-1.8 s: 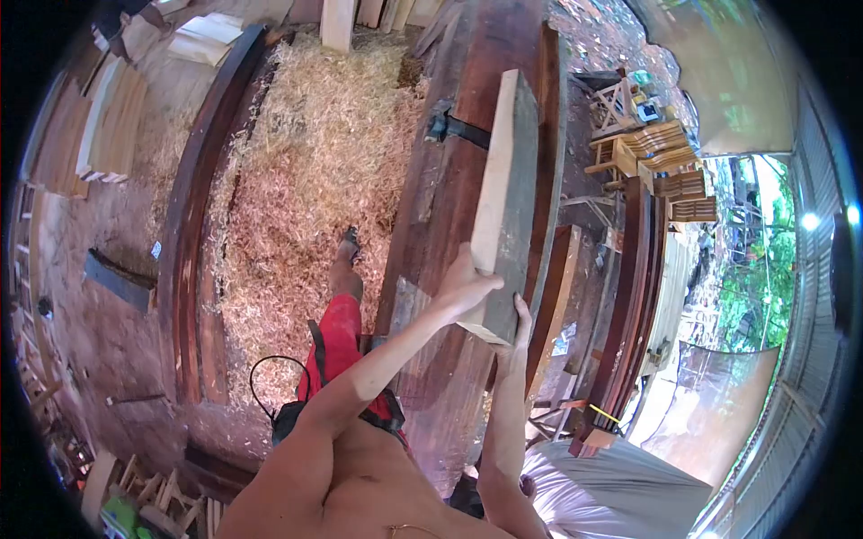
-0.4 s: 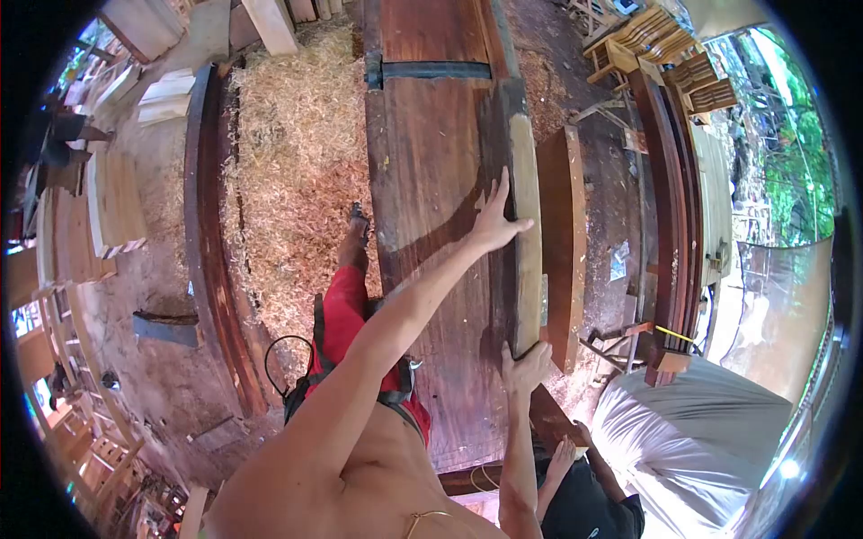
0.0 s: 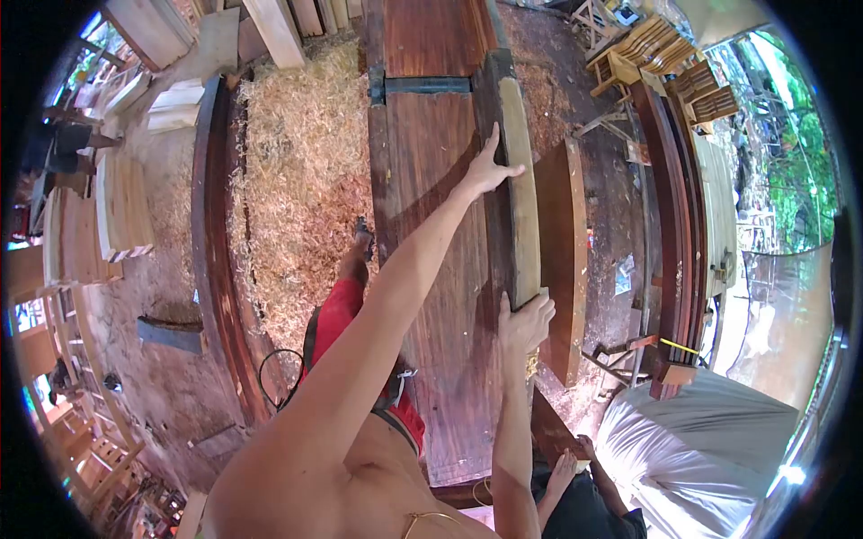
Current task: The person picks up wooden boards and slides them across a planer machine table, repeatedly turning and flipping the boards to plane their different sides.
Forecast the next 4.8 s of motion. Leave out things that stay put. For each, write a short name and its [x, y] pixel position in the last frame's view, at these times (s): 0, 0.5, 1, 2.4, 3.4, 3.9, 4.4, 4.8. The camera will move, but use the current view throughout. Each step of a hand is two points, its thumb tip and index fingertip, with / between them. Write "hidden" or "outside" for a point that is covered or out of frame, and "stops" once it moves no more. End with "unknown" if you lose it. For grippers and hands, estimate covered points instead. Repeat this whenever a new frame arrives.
dark-faced board with pale edges: [515, 189] [500, 100] [486, 59] [503, 203] [508, 164] [495, 97] [476, 39] [467, 31]
left hand: [523, 170]/[492, 122] [476, 188]/[466, 168] [381, 183]/[360, 178] [533, 223]/[487, 171] [534, 166]/[488, 120] [473, 204]/[454, 181] [387, 189]/[362, 179] [389, 185]/[360, 174]
right hand: [507, 294]/[536, 303] [502, 195]/[532, 198] [491, 119]/[522, 119] [491, 340]/[521, 343] [504, 264]/[534, 268] [498, 172]/[528, 173] [484, 91]/[518, 88] [478, 82]/[514, 73]

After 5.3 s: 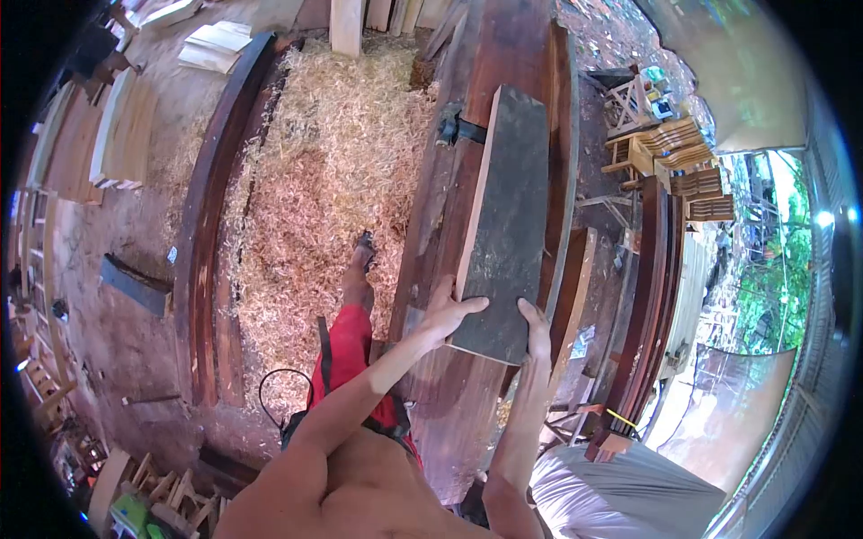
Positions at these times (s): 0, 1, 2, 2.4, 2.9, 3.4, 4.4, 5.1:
dark-faced board with pale edges: [507, 218] [536, 264] [553, 274] [564, 242] [569, 200] [572, 150] [556, 136] [557, 72]
left hand: [484, 301]/[468, 280] [512, 313]/[492, 292] [557, 289]/[553, 229] [567, 266]/[556, 214] [556, 260]/[547, 227] [433, 224]/[409, 209] [439, 223]/[414, 210] [442, 223]/[419, 207]
right hand: [520, 300]/[514, 295] [510, 393]/[545, 380] [518, 364]/[543, 366] [529, 330]/[551, 337] [541, 278]/[565, 282] [552, 204]/[577, 211] [554, 136]/[587, 143] [554, 83]/[582, 85]

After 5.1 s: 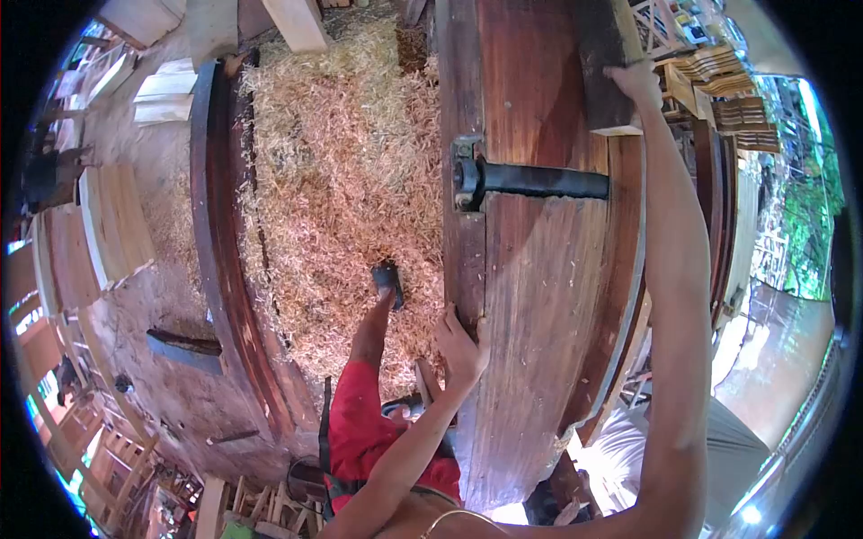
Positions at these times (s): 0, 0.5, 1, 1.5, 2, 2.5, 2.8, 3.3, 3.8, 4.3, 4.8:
dark-faced board with pale edges: [607, 47] [590, 1] outside [168, 192] [167, 427] [135, 422] [169, 312] stops
heap of wood shavings: [391, 195] [391, 195] [391, 195] [391, 195] [391, 195] [391, 195] [391, 195] [391, 195] [383, 194] [449, 158] [449, 159]
left hand: [483, 319]/[452, 303] [292, 306]/[280, 297] [240, 218]/[262, 214] [153, 292]/[169, 288] [177, 451]/[193, 454] [170, 444]/[173, 438] [211, 421]/[219, 416] [264, 397]/[259, 391] [282, 398]/[279, 395] [285, 398]/[283, 396] [288, 399]/[288, 398]
right hand: [607, 67]/[645, 65] [608, 91]/[647, 78] [371, 84]/[389, 79] [195, 237]/[220, 247] [172, 429]/[183, 431] [163, 433]/[174, 424] [261, 346]/[281, 335] [468, 253]/[494, 263] [402, 215]/[427, 205] [415, 192]/[429, 180] [413, 179]/[426, 179]

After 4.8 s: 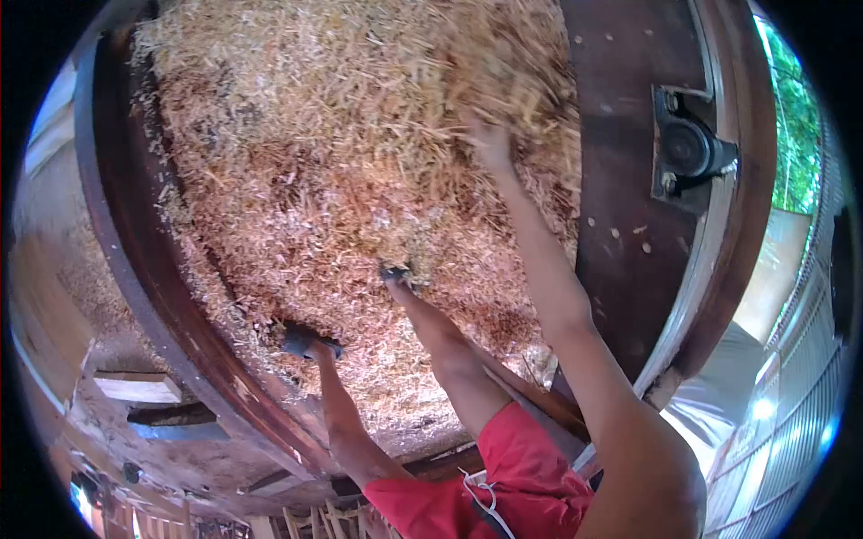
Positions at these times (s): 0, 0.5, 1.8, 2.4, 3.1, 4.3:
reddish-brown wooden board: hidden hidden [622, 455] [603, 436] [610, 470] [638, 441]
heap of wood shavings: [506, 88] [503, 129] [408, 141] stops
left hand: [362, 480]/[359, 477] [356, 480]/[356, 478] [644, 454]/[661, 439] [600, 497]/[607, 492] [629, 460]/[640, 450] [619, 431]/[621, 433]
right hand: [464, 121]/[478, 118] [501, 156]/[525, 145] [582, 483]/[578, 477] [592, 466]/[586, 455] [606, 468]/[607, 464] [595, 479]/[610, 472]

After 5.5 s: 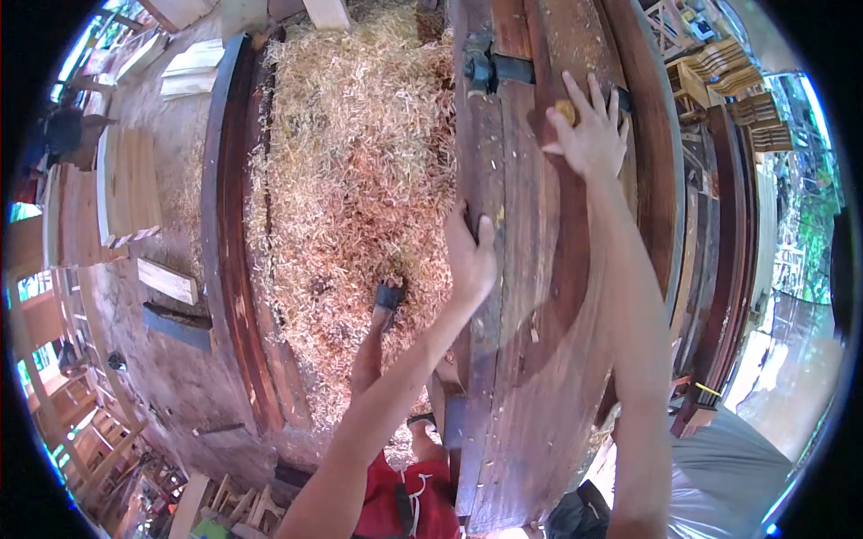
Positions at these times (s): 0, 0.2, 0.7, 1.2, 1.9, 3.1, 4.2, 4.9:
reddish-brown wooden board: [573, 54] [558, 20] outside outside [636, 228] [562, 422] [583, 72] [574, 261]
left hand: [484, 218]/[461, 203] [491, 221]/[460, 203] [495, 225]/[459, 201] [496, 224]/[460, 204] [594, 115]/[526, 89] [612, 295]/[625, 247] [486, 186]/[459, 173] [487, 183]/[463, 171]
right hand: [551, 113]/[567, 73] [547, 67]/[559, 33] [535, 17]/outside [533, 16]/outside [621, 409]/[602, 377] [507, 498]/[540, 483] [541, 141]/[576, 104] [517, 438]/[554, 410]

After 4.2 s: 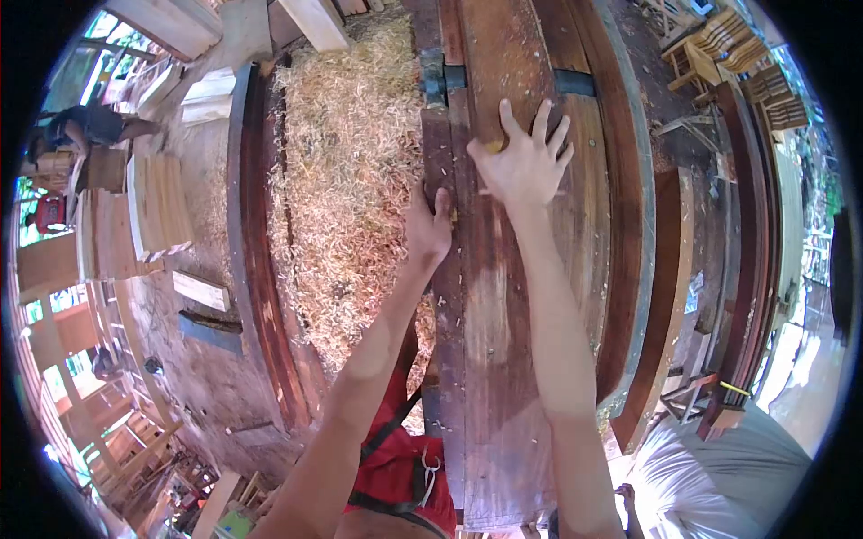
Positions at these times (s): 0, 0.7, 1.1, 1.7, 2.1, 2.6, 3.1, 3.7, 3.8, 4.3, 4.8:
reddish-brown wooden board: [507, 67] [526, 256] [530, 217] [490, 4] outside outside outside [307, 94] [305, 128] [477, 463] [528, 439]
left hand: [441, 192]/[421, 183] [435, 189]/[421, 180] [435, 190]/[423, 185] [434, 191]/[425, 183] [432, 190]/[420, 179] [439, 192]/[418, 179] [374, 254]/[273, 160] [193, 343]/[149, 292] [169, 353]/[147, 320] [329, 283]/[367, 267] [562, 353]/[572, 305]
right hand: [475, 144]/[507, 101] [483, 430]/[516, 405] [486, 378]/[517, 345] [473, 44]/[496, 15] outside outside [328, 136]/[371, 149] [448, 20]/outside [441, 62]/[403, 31] [500, 514]/[518, 510] [505, 476]/[536, 462]

